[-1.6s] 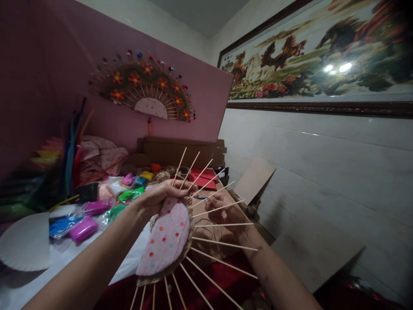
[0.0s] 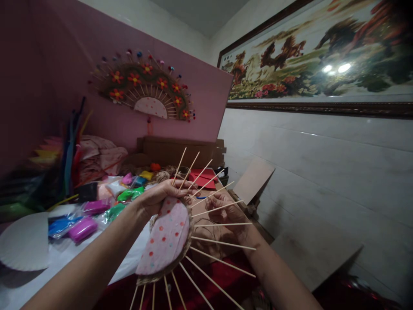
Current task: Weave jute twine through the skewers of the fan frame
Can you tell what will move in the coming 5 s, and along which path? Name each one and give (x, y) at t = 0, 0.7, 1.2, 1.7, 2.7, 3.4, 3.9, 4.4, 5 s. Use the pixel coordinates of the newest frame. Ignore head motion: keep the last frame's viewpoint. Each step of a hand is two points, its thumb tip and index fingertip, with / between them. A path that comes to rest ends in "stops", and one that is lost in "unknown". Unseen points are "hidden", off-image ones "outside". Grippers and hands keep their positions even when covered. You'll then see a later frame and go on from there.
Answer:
polka-dot fan frame with skewers: (179, 239) (170, 231) (155, 250) (143, 279) stops
jute twine strand: (207, 215) (194, 213) (184, 211) (175, 223) stops
left hand: (186, 195)/(196, 186) (177, 185)/(185, 176) (164, 198)/(171, 188) (152, 220)/(160, 206) stops

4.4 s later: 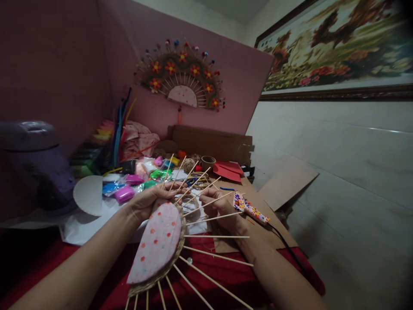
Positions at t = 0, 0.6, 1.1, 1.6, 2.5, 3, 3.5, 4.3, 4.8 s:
floral hot glue gun: (248, 208) (248, 208) (248, 208) (248, 208) (248, 208) (242, 203) (250, 198) (225, 204) (224, 202)
jute twine strand: (199, 202) (199, 202) (193, 207) (212, 211) (199, 231) (217, 239) stops
right hand: (200, 196)/(203, 201) (200, 199)/(202, 199) (198, 203)/(200, 205) (219, 202)/(217, 203) (211, 226)/(205, 224) (246, 208)/(240, 200) (252, 206)/(251, 203) (216, 214)/(229, 229) (214, 211)/(229, 224)

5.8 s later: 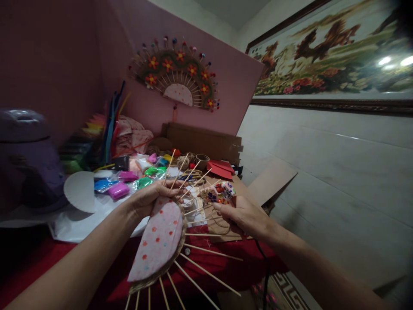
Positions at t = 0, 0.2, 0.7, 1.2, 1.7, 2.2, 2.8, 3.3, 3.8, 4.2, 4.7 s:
floral hot glue gun: (222, 194) (222, 195) (223, 195) (224, 193) (230, 190) (242, 191) (241, 200) stops
jute twine strand: (218, 226) (218, 226) (218, 226) (218, 226) (218, 226) (218, 226) (218, 226) (196, 194) (199, 196) stops
left hand: (181, 194)/(186, 185) (182, 194)/(188, 185) (182, 194)/(188, 185) (182, 194)/(187, 186) (181, 193)/(187, 184) (177, 190)/(184, 181) (175, 188)/(183, 179) (175, 187)/(182, 177) (177, 190)/(185, 180) stops
right hand: (213, 204)/(227, 215) (214, 204)/(227, 214) (213, 205)/(228, 215) (215, 202)/(221, 214) (223, 193)/(222, 205) (241, 193)/(241, 195) (220, 197)/(215, 196) (197, 193)/(199, 195) (199, 199)/(203, 199) (201, 200)/(204, 199) (202, 201)/(203, 198)

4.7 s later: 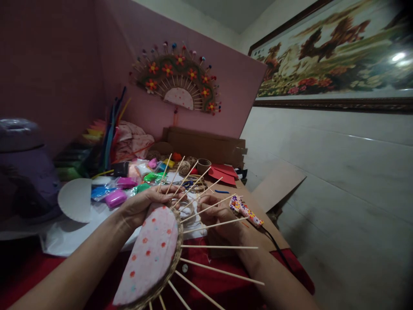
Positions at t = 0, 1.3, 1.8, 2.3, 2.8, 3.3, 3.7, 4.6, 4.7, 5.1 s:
polka-dot fan frame with skewers: (163, 256) (163, 245) (164, 238) (168, 230) (162, 222) stops
jute twine strand: (197, 208) hidden (197, 199) (205, 202) (213, 205) (232, 187) (229, 181) (231, 183) (231, 186) (233, 181)
left hand: (174, 199)/(184, 190) (172, 194)/(179, 185) (170, 195)/(178, 183) (171, 196)/(180, 185) (164, 190)/(171, 180) (162, 188)/(169, 180) (162, 189)/(170, 178) (162, 189)/(170, 174) stops

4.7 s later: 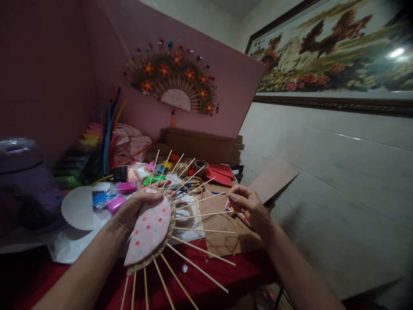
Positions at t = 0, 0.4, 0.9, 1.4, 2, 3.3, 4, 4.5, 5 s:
floral hot glue gun: (237, 213) (237, 213) (237, 213) (237, 213) (237, 213) (235, 207) (241, 206) (223, 206) (219, 205)
jute twine strand: (227, 194) (229, 189) (218, 206) (205, 227) (193, 237) (216, 235) stops
left hand: (163, 197)/(169, 181) (164, 198)/(170, 182) (164, 198)/(170, 181) (163, 198)/(169, 189) (163, 197)/(169, 188) (163, 196)/(169, 184) (169, 200)/(173, 188) (169, 199)/(173, 189) (171, 199)/(169, 197)

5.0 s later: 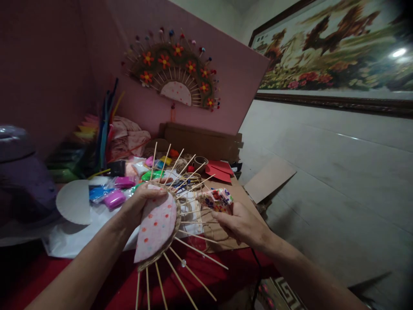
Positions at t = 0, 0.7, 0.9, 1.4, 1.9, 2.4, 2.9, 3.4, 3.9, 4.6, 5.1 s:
floral hot glue gun: (219, 201) (220, 202) (220, 202) (220, 202) (219, 202) (220, 200) (224, 197) (222, 200) (221, 200) (222, 199) (230, 191)
left hand: (170, 195)/(168, 192) (170, 196)/(170, 189) (170, 195)/(170, 189) (170, 195)/(172, 189) (171, 195)/(171, 191) (171, 195)/(171, 190) (170, 195)/(171, 190) (169, 194)/(171, 182) (170, 196)/(172, 185) (170, 196)/(172, 186) (169, 194)/(171, 182)
right hand: (211, 211)/(226, 227) (213, 213)/(228, 226) (213, 213)/(228, 228) (213, 214)/(229, 227) (213, 214)/(229, 229) (212, 212)/(229, 226) (217, 207)/(228, 219) (215, 213)/(230, 227) (214, 213)/(229, 227) (215, 211)/(230, 225) (225, 201)/(224, 208)

